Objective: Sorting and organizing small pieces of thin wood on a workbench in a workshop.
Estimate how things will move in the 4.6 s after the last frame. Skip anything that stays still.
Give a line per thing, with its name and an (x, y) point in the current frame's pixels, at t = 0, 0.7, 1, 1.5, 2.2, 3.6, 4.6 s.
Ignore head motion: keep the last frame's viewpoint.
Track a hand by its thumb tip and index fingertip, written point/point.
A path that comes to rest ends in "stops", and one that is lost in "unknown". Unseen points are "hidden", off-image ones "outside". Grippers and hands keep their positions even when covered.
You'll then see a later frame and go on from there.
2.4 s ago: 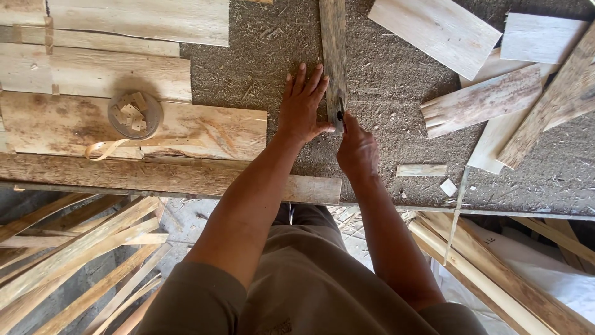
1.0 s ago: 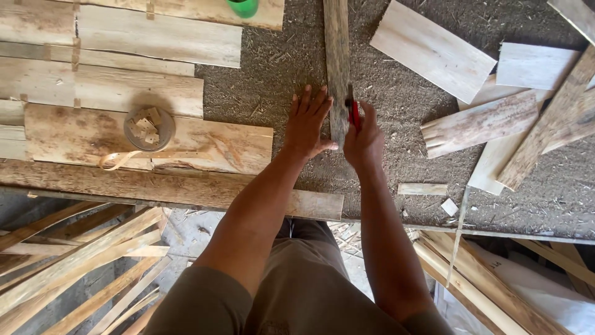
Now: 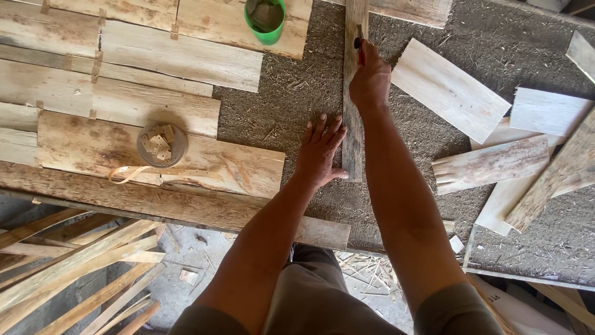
red utility knife: (360, 51) (359, 97) (358, 126) (361, 190) (367, 157) (474, 191) (356, 167)
narrow grey wood strip: hidden hidden hidden hidden hidden (530, 136) (516, 147)
right hand: (368, 65)/(361, 44) (367, 110)/(359, 90) (366, 138)/(361, 124) (367, 197)/(362, 183) (357, 169)/(361, 171) (458, 192)/(471, 190) (362, 173)/(358, 160)

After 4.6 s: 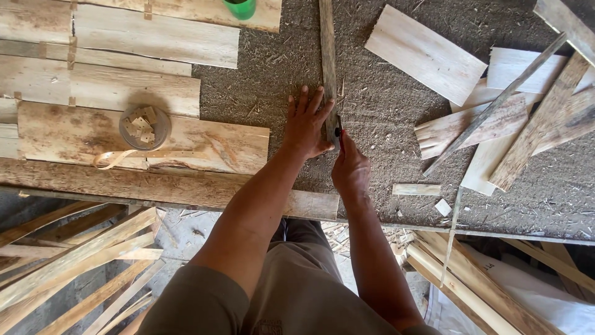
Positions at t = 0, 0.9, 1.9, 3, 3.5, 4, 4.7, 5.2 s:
red utility knife: (340, 140) (342, 164) (346, 135) (343, 99) (328, 57) (326, 61) (330, 74) (331, 84)
long grey-brown wood strip: (328, 63) (329, 68) (328, 70) (322, 71) (321, 71) (320, 70) (322, 72) (323, 75)
left hand: (333, 150)/(332, 97) (333, 150)/(332, 97) (325, 129)/(331, 98) (333, 145)/(325, 96) stops
right hand: (346, 145)/(342, 133) (348, 176)/(346, 160) (330, 149)/(338, 142) (352, 107)/(349, 88) (335, 65)/(329, 47) (334, 80)/(329, 55) (334, 88)/(332, 68) (341, 90)/(333, 74)

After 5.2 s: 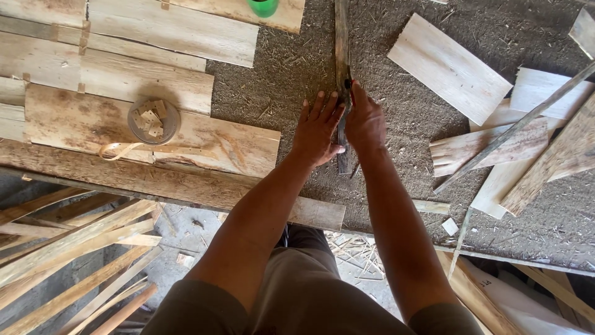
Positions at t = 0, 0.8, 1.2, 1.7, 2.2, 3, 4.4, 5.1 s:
red utility knife: (351, 90) (353, 106) (352, 115) (353, 125) (354, 145) (356, 173) (372, 164) (353, 173)
left hand: (342, 151)/(341, 102) (345, 151)/(343, 103) (345, 149)/(343, 103) (347, 150)/(343, 102) (347, 151)/(344, 102) (345, 150)/(354, 109) (347, 152)/(343, 99) (348, 162)/(342, 99)
right hand: (359, 98)/(353, 81) (362, 114)/(354, 100) (359, 129)/(355, 109) (361, 138)/(357, 119) (362, 155)/(357, 138) (365, 186)/(359, 169) (378, 167)/(374, 154) (360, 189)/(358, 170)

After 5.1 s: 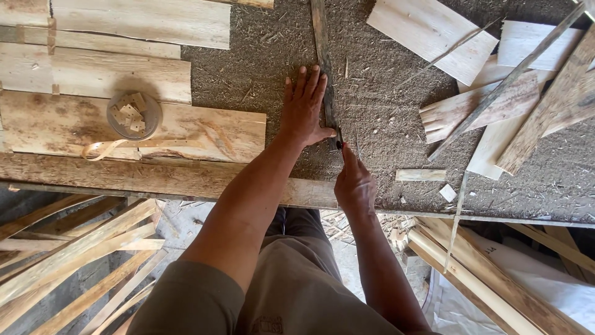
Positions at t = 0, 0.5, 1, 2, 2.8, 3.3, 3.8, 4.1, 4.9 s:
red utility knife: (341, 148) (344, 162) (368, 164) (361, 120) (327, 24) (327, 27) (329, 37) (329, 45) (383, 110)
left hand: (335, 138)/(322, 73) (334, 135)/(322, 74) (333, 137)/(319, 72) (333, 118)/(329, 75) (330, 126)/(325, 74) stops
right hand: (350, 164)/(346, 144) (352, 181)/(348, 158) (365, 180)/(359, 164) (347, 139)/(350, 127) (335, 38)/(329, 12) (337, 53)/(331, 19) (336, 67)/(334, 36) (337, 71)/(332, 45) (374, 130)/(370, 106)

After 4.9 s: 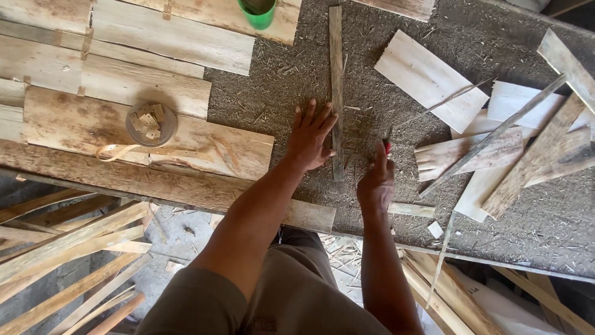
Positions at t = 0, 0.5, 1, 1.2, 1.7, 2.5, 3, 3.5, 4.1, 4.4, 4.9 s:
red utility knife: (387, 148) (360, 150) (380, 160) (362, 148) (350, 110) (346, 94) (349, 90) (351, 90) (383, 130) (357, 160) (364, 171)
long grey-brown wood strip: (337, 93) (340, 96) (327, 110) (294, 118) (274, 103) (271, 93) (271, 90) (271, 90) (287, 103) stops
left hand: (334, 157)/(337, 113) (323, 141)/(332, 106) (288, 121)/(289, 107) (237, 126)/(229, 109) (222, 118)/(215, 94) (229, 111)/(218, 87) (230, 111)/(218, 88) (233, 112)/(220, 89) (229, 106)/(212, 78) (250, 117)/(247, 117) (257, 127)/(252, 123)
right hand: (376, 165)/(375, 144) (336, 164)/(350, 154) (360, 175)/(368, 165) (351, 163)/(355, 155) (347, 127)/(348, 119) (345, 114)/(344, 104) (345, 113)/(346, 103) (344, 112)/(349, 103) (392, 144)/(387, 139) (362, 163)/(366, 162) (406, 110)/(431, 113)

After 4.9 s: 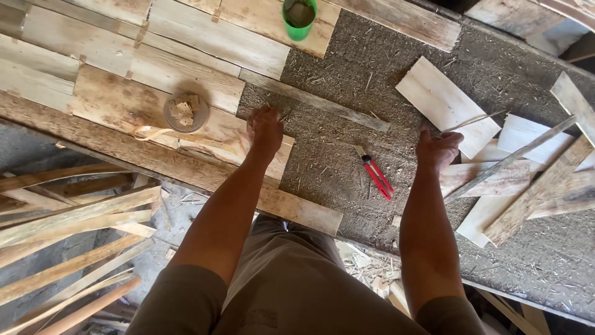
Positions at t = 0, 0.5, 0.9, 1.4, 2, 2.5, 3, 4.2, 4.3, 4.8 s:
thin wood sliver: (465, 124) (438, 100) (376, 56) (442, 57) (375, 77) (362, 95) (435, 92) (468, 334) (472, 326) hidden
narrow pale wood strip: (445, 263) (445, 263) (445, 263) (445, 263) (445, 263) (445, 263) (445, 263) (446, 290) (451, 285) outside
small white wood chip: (440, 250) (440, 250) (440, 250) (440, 250) (440, 250) (440, 250) (440, 250) (440, 250) (440, 250) (430, 242)
left hand: (282, 124)/(278, 119) (278, 120)/(282, 121) (322, 160)/(322, 157) (260, 190)/(265, 183) (224, 219)/(226, 215) (217, 224)/(219, 219) (224, 225)/(225, 220) (301, 251)/(298, 240) (284, 249)/(281, 238) (312, 268)/(308, 256)
right hand: (425, 128)/(448, 134) (420, 116)/(417, 116) (371, 88)/(375, 94) (422, 96)/(420, 94) (385, 117)/(387, 121) (389, 115)/(392, 118) (422, 112)/(419, 113) (432, 305)/(426, 297) (441, 309)/(436, 312) (436, 251)/(439, 253)

